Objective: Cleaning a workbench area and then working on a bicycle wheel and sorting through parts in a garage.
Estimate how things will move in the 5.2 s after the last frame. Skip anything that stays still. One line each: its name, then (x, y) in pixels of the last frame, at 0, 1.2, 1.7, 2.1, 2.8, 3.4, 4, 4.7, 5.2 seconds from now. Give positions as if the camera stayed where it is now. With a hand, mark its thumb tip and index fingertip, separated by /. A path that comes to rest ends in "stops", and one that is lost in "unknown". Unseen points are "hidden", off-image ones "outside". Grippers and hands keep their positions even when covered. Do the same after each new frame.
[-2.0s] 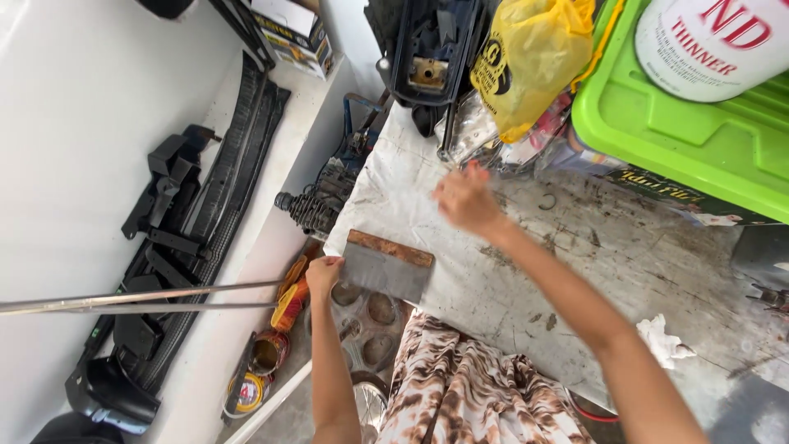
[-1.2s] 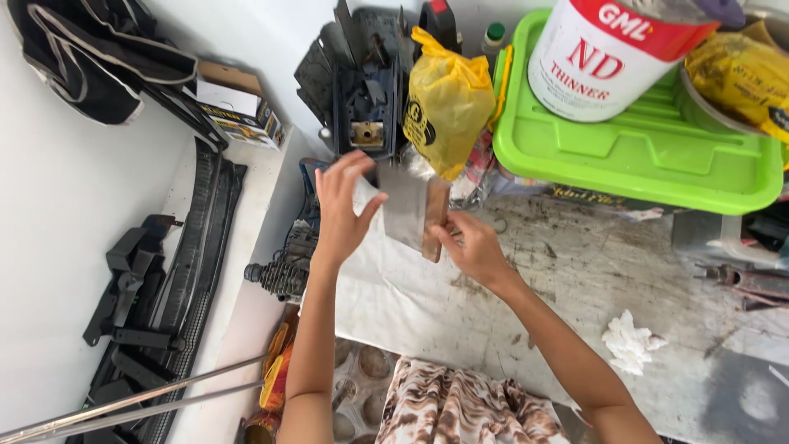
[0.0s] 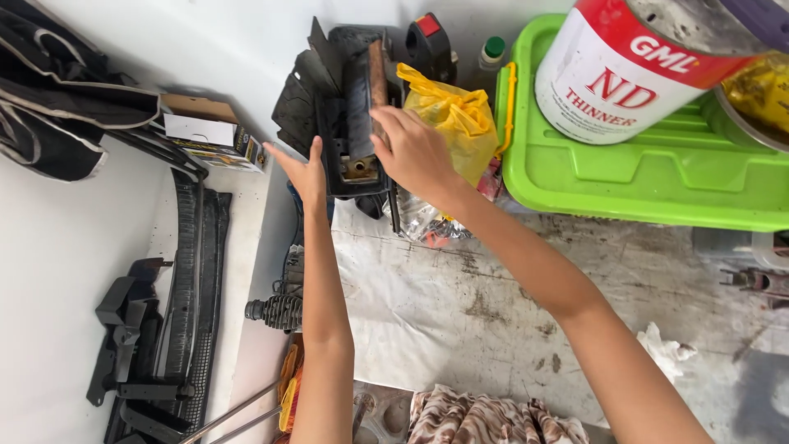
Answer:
yellow plastic bag: (451, 130) (459, 121) (432, 171) (464, 127) (443, 104) (483, 112) stops
crumpled white rag: (666, 352) (666, 352) (666, 352) (666, 352) (666, 352) (666, 352) (755, 370) (778, 359) (746, 315)
left hand: (319, 138)/(272, 137) (465, 172)/(465, 139) (426, 166)/(399, 131) (400, 108)/(390, 90) (403, 103)/(399, 90) (515, 194)/(453, 166) (722, 346)/(712, 288) (721, 326)/(716, 280) (583, 333)/(559, 299)
right hand: (374, 137)/(375, 114) (490, 178)/(495, 165) (430, 132)/(445, 127) (460, 55)/(480, 52) (451, 82)/(471, 71) (573, 240)/(573, 235) (689, 351)/(704, 331) (715, 349)/(724, 331) (702, 325)/(703, 309)

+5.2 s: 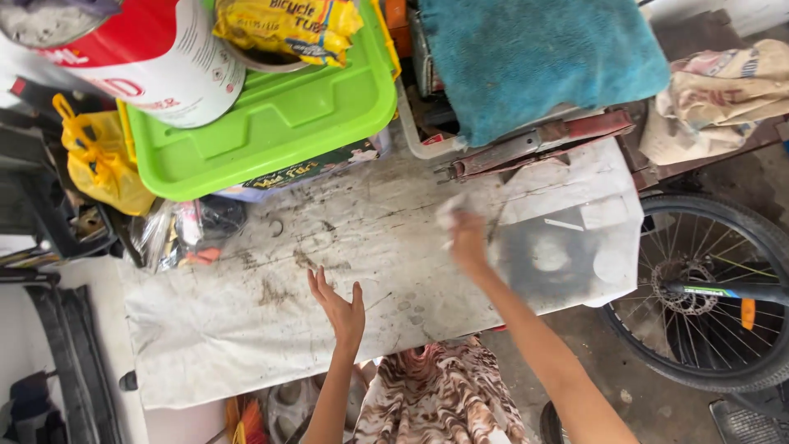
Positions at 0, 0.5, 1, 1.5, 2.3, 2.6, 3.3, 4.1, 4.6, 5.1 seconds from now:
crumpled white rag: (452, 213) (306, 284) (249, 283) (389, 277) (431, 323) (437, 313) (653, 281) (410, 250) (363, 206) (213, 232)
left hand: (356, 285)/(318, 268) (258, 321)/(215, 313) (177, 368)/(131, 378) (226, 338)/(189, 334) (392, 291)/(376, 261) (420, 293)/(408, 265) (474, 292)/(464, 268) (334, 325)/(312, 314) (248, 350)/(224, 345) (206, 362)/(184, 356)
right hand: (463, 228)/(460, 215) (324, 277)/(318, 266) (282, 293)/(269, 281) (408, 278)/(405, 260) (437, 323)/(425, 297) (445, 310)/(432, 290) (630, 292)/(643, 266) (422, 257)/(421, 234) (382, 215)/(381, 192) (258, 218)/(241, 206)

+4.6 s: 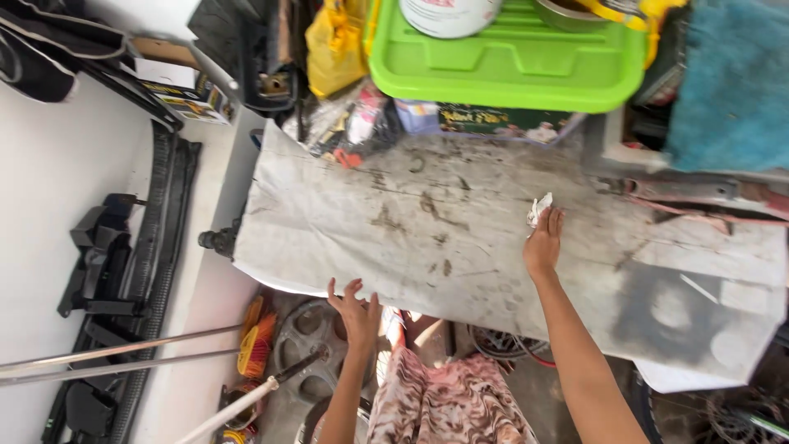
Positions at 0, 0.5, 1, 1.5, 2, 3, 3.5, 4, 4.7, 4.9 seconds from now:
crumpled white rag: (539, 212) (400, 171) (353, 185) (254, 228) (428, 191) (573, 304) (477, 239) (308, 229) (247, 279) (319, 262)
left hand: (372, 294)/(355, 279) (335, 286)/(319, 271) (309, 291)/(291, 280) (284, 303)/(264, 296) (281, 307)/(262, 302) (341, 250)/(328, 235) (285, 275)/(266, 264) (242, 322)/(217, 323) (242, 331)/(218, 333) (262, 309)/(242, 306)
right hand: (539, 229)/(551, 206) (424, 177)/(416, 158) (357, 199)/(350, 181) (277, 225)/(260, 215) (422, 214)/(417, 189) (554, 316)/(572, 306) (472, 253)/(473, 232) (319, 241)/(307, 224) (268, 271)/(253, 262) (336, 271)/(316, 255)

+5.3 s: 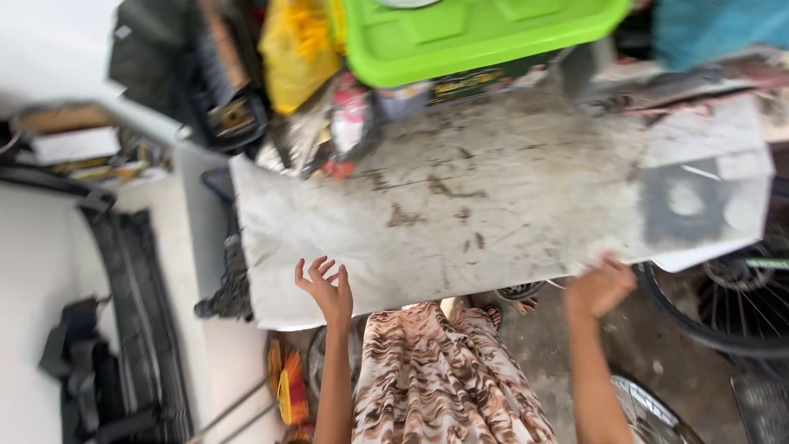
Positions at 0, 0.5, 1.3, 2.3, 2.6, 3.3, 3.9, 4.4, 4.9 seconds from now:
crumpled white rag: (597, 259) (558, 202) (766, 195) (663, 177) (731, 236) (546, 150) (546, 150) hidden hidden
spoked metal wheel rim without tire: (518, 291) (518, 291) (518, 291) (518, 291) (518, 291) (518, 291) (518, 291) (518, 291) (509, 217)
left hand: (341, 264)/(323, 255) (447, 213)/(433, 197) (558, 210)/(538, 189) (575, 247)/(554, 229) (563, 251)/(536, 233) (467, 315)/(455, 305) (445, 292)/(435, 288) (466, 249)/(460, 249) (470, 234)/(454, 227)
right hand: (543, 263)/(542, 249) (571, 220)/(572, 214) (749, 191)/(759, 179) (708, 198)/(710, 179) (745, 246)/(752, 224) (559, 199)/(569, 187) (528, 288)/(522, 286) (515, 260)/(513, 259) (515, 244)/(514, 241)

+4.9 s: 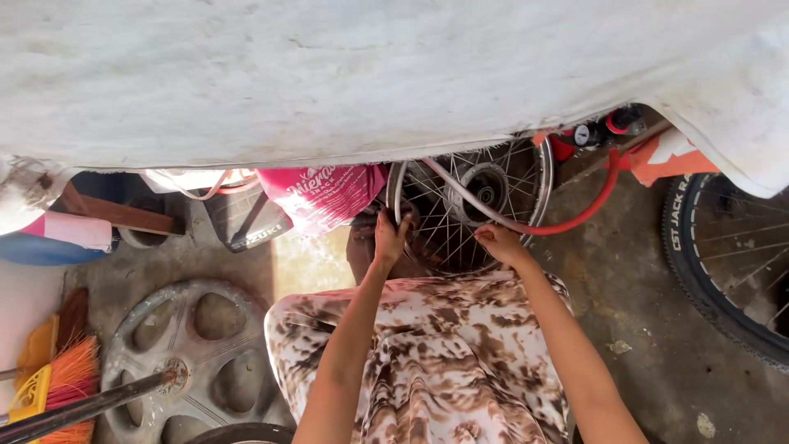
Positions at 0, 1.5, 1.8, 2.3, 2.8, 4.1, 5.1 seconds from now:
spoked metal wheel rim without tire: (471, 197) (488, 229) (492, 220) (504, 211) (504, 218) (581, 259) (601, 229)
left hand: (410, 216)/(388, 205) (465, 230)/(468, 222) (474, 218)/(473, 218) (480, 196)/(476, 197) (478, 199)/(477, 191) (568, 258)/(567, 262) (526, 270)/(530, 277)
right hand: (476, 236)/(476, 233) (501, 292)/(518, 258) (526, 279)/(537, 233) (534, 252)/(553, 219) (532, 255)/(564, 250) (669, 240)/(657, 197) (655, 219)/(663, 193)

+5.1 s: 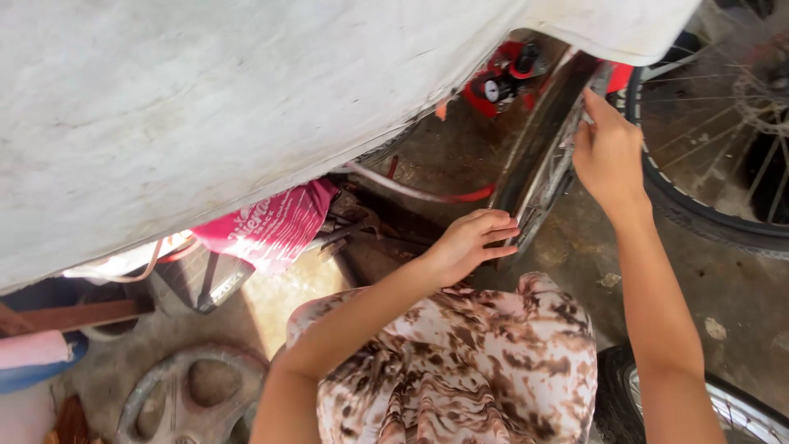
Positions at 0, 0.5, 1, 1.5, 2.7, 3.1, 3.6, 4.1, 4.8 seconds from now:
pink bag of parts: (269, 224) (269, 224) (269, 224) (241, 197) (223, 287) (259, 300) (258, 298) (282, 303) (259, 265)
black Suzuki mud flap: (207, 277) (207, 277) (207, 277) (207, 277) (207, 277) (207, 277) (177, 252) (167, 271) (131, 260)
left hand: (494, 216)/(502, 222) (349, 294)/(338, 301) (244, 241)/(197, 253) (256, 208)/(249, 204) (182, 340)/(191, 336) (163, 310)/(193, 302) (182, 279)/(206, 276) (161, 295)/(187, 291) (261, 319)/(242, 336)
right hand: (587, 125)/(584, 98) (408, 297)/(401, 293) (388, 304)/(386, 298) (270, 210)/(270, 200) (237, 232)/(233, 226) (268, 243)/(269, 240) (267, 236)/(273, 234) (292, 235)/(298, 233) (269, 211)/(275, 209)

